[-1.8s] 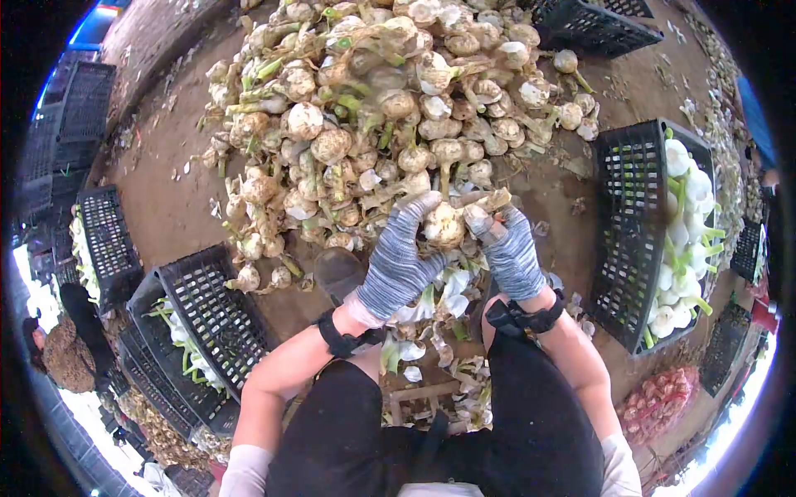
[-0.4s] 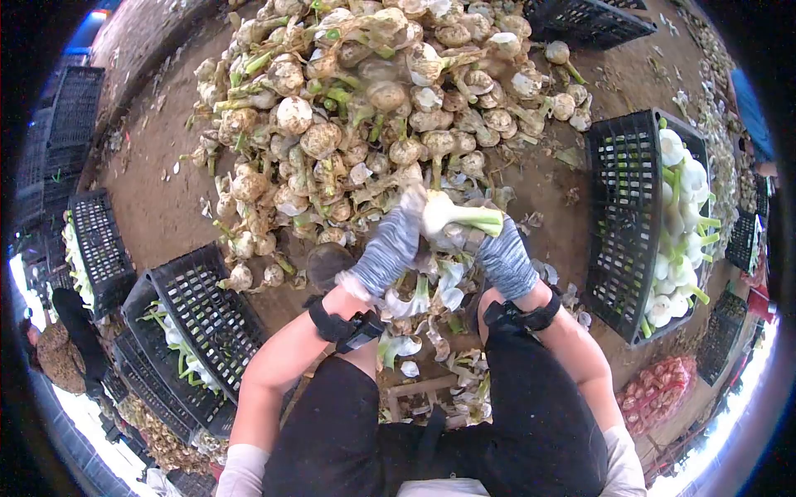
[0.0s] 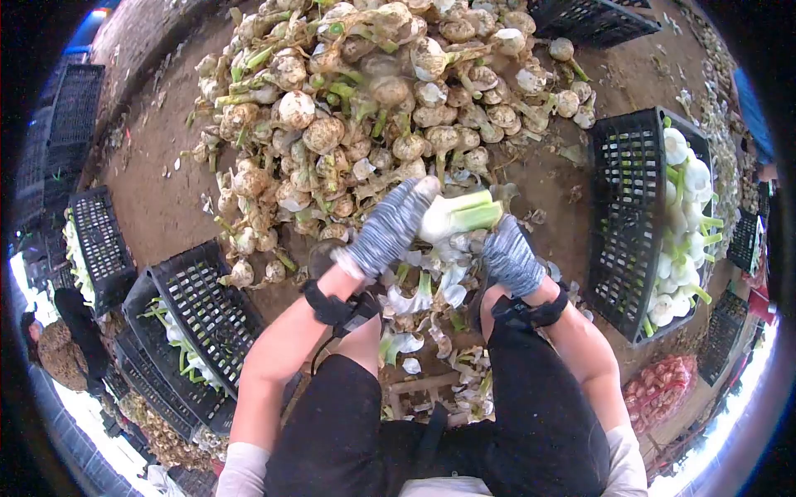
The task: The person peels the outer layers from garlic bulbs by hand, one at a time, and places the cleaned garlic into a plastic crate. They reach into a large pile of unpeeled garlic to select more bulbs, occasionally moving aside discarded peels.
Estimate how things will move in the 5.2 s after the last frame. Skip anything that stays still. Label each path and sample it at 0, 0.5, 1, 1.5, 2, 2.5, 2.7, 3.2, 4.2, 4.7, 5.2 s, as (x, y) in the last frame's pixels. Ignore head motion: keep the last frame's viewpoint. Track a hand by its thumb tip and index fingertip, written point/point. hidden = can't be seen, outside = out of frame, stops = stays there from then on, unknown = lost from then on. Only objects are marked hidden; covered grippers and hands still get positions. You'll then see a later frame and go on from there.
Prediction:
garlic bulb with stalk: (437, 219) (435, 227) (426, 195) (415, 180) (436, 196) (649, 256) (681, 308) hidden hidden hidden hidden
garlic bulb with stalk: hidden hidden hidden hidden hidden hidden hidden (445, 180) (459, 206) (449, 215) (451, 229)
left hand: (436, 190)/(433, 192) (441, 215)/(430, 189) (399, 191)/(422, 182) (390, 183)/(397, 178) (404, 189)/(416, 187) (419, 203)/(419, 168) (416, 202)/(423, 167) (459, 210)/(428, 171) (473, 233)/(455, 187) (432, 194)/(436, 193) (454, 219)/(448, 203)
right hand: (462, 237)/(459, 224) (471, 241)/(465, 217) (478, 262)/(467, 247) (489, 274)/(483, 243) (495, 195)/(495, 174) (670, 265)/(646, 221) (682, 328)/(685, 287) (515, 250)/(496, 244) (489, 214)/(481, 202) (483, 231)/(475, 216) (494, 216)/(481, 211)

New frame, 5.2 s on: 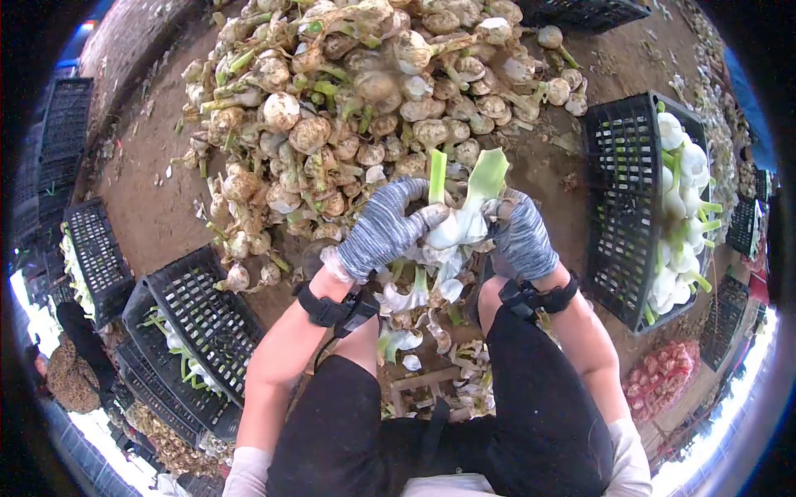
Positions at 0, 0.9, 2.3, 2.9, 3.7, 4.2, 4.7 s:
garlic bulb with stalk: (442, 224) (443, 197) hidden hidden hidden hidden hidden
garlic bulb with stalk: (412, 166) (412, 166) (468, 202) (461, 205) (438, 219) (442, 233) (439, 219)
left hand: (444, 214)/(438, 197) (422, 192)/(431, 185) (472, 230)/(458, 180) (471, 233)/(452, 185) (422, 180)/(431, 192) (447, 229)/(441, 213) (422, 196)/(434, 192)
right hand: (485, 208)/(472, 204) (466, 230)/(478, 185) (490, 189)/(477, 181) (487, 200)/(477, 190) (469, 231)/(461, 211) (472, 229)/(466, 214) (454, 239)/(446, 237)

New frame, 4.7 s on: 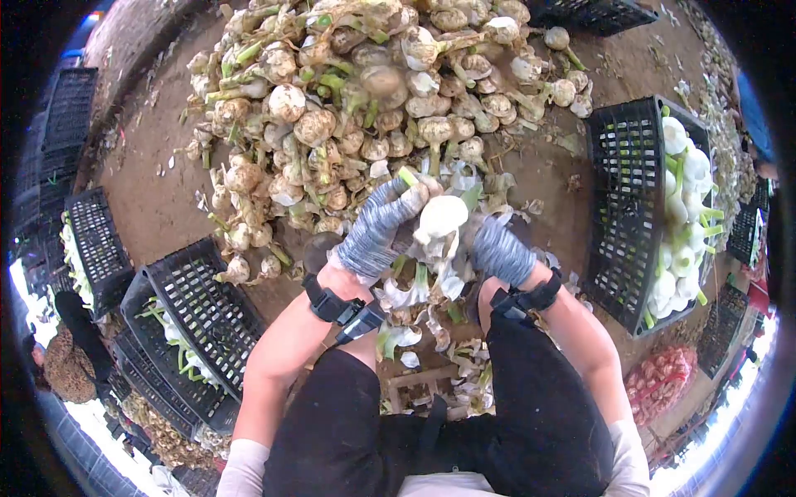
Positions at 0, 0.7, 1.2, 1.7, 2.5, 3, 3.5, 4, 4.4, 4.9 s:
garlic bulb with stalk: (443, 215) (377, 211) (374, 212) (422, 230) (424, 245) (390, 216) (409, 237) (405, 224) (409, 223) (412, 224)
garlic bulb with stalk: hidden (405, 180) (405, 180) (452, 197) (446, 199) (449, 196) (451, 223) (443, 198) (444, 195) (441, 192)
heap of garlic peels: (434, 270) (436, 251) (423, 290) stops
left hand: (426, 191)/(438, 188) (362, 177)/(368, 185) (373, 183)/(373, 178) (452, 224)/(434, 159) (453, 218)/(443, 186) (416, 181)/(414, 171) (436, 217)/(444, 201) (424, 195)/(427, 183) (418, 189)/(428, 174) (417, 202)/(426, 187)
right hand: (457, 236)/(448, 233) (451, 219)/(449, 198) (472, 189)/(483, 175) (479, 209)/(480, 190) (475, 201)/(466, 187) (482, 214)/(475, 193) (491, 200)/(474, 196) (471, 220)/(472, 189) (473, 258)/(465, 245) (495, 193)/(496, 190)

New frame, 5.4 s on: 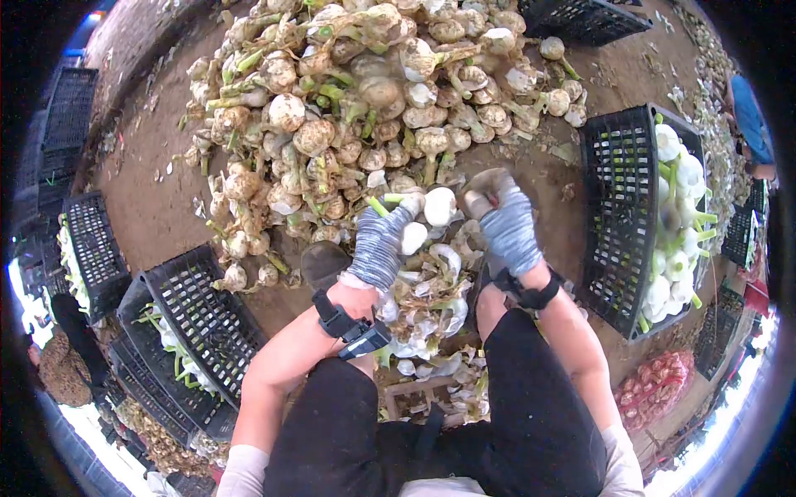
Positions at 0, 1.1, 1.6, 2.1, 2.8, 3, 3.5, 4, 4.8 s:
garlic bulb with stalk: (412, 236) (400, 234) (158, 352) hidden hidden hidden hidden hidden hidden
garlic bulb with stalk: (439, 206) (426, 201) (156, 330) hidden hidden hidden hidden hidden hidden
garlic bulb with stalk: (430, 139) (430, 139) (430, 139) (437, 150) (433, 205) (430, 210) (404, 221) (429, 222) (442, 250)
left hand: (417, 200)/(418, 195) (390, 194)/(407, 188) (171, 316)/(163, 307) (350, 255)/(313, 205) (443, 233)/(421, 182) (438, 234)/(422, 183) (393, 191)/(429, 225) (438, 223)/(418, 191) (423, 238)/(430, 223)
right hand: (474, 199)/(476, 188) (463, 228)/(462, 216) (472, 165)/(456, 129) (446, 155)/(453, 138) (456, 196)/(457, 176) (454, 197)/(451, 187) (452, 229)/(444, 212) (461, 216)/(457, 199) (463, 218)/(455, 205)

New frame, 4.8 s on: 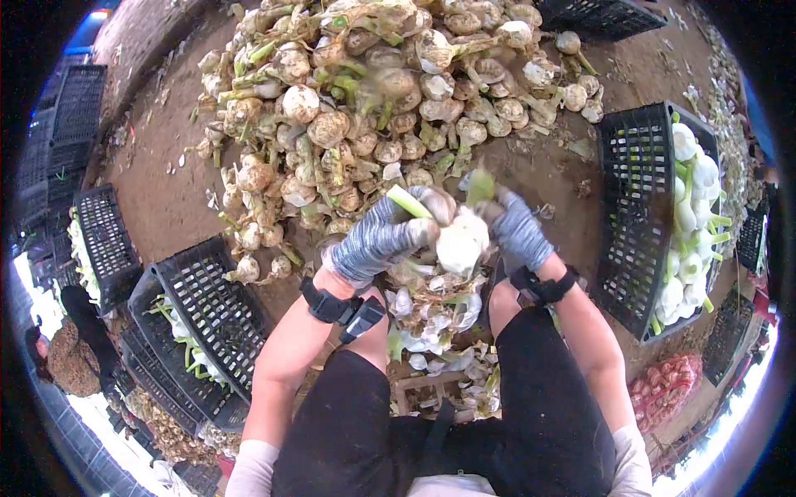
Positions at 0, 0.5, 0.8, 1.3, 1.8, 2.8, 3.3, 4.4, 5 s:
garlic bulb with stalk: (459, 245) (456, 220) (455, 221) (446, 212) (455, 222) (442, 220) (434, 192) (442, 188) (679, 178)
left hand: (441, 233)/(447, 217) (445, 225)/(443, 200) (445, 228)/(445, 207) (424, 201)/(424, 184) (447, 223)/(447, 203) (410, 199)/(430, 191) (401, 187)/(421, 181) (410, 181)/(433, 183) (435, 211)/(420, 184)
right hand: (479, 212)/(472, 200) (478, 208)/(475, 196) (474, 228)/(473, 202) (472, 258)/(472, 244) (484, 216)/(476, 204) (478, 219)/(471, 199) (489, 213)/(491, 187) (510, 195)/(515, 180) (689, 192)/(670, 163)

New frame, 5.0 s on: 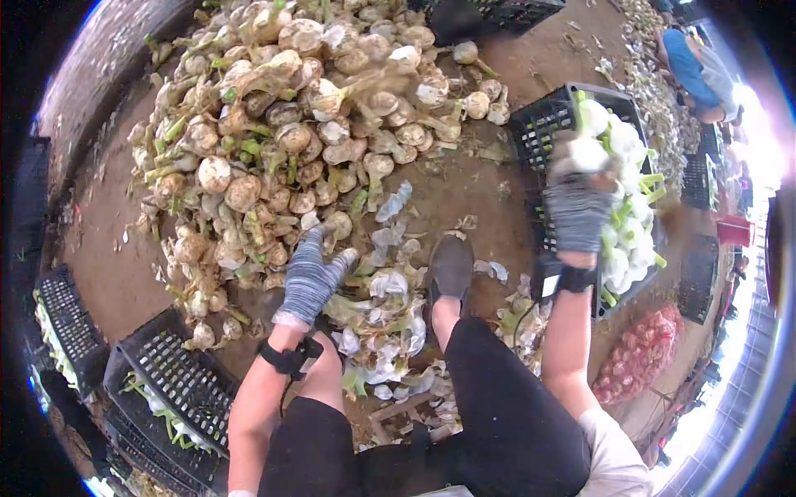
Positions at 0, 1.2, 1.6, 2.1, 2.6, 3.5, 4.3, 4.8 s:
garlic bulb with stalk: (337, 225) (340, 229) (353, 247) (357, 258) (356, 250) stops
left hand: (351, 251)/(334, 227) (342, 247)/(314, 219) (380, 269)/(354, 217) (373, 279)/(366, 232) (375, 277)/(351, 226) (336, 223)/(363, 234) (363, 252)/(340, 230) (350, 252)/(363, 238)
right hand: (602, 165)/(575, 144) (353, 225)/(351, 215) (365, 233)/(362, 221) (380, 246)/(372, 234) (376, 245)/(372, 227) (377, 246)/(374, 230) (384, 244)/(383, 245) (382, 257)/(376, 242)

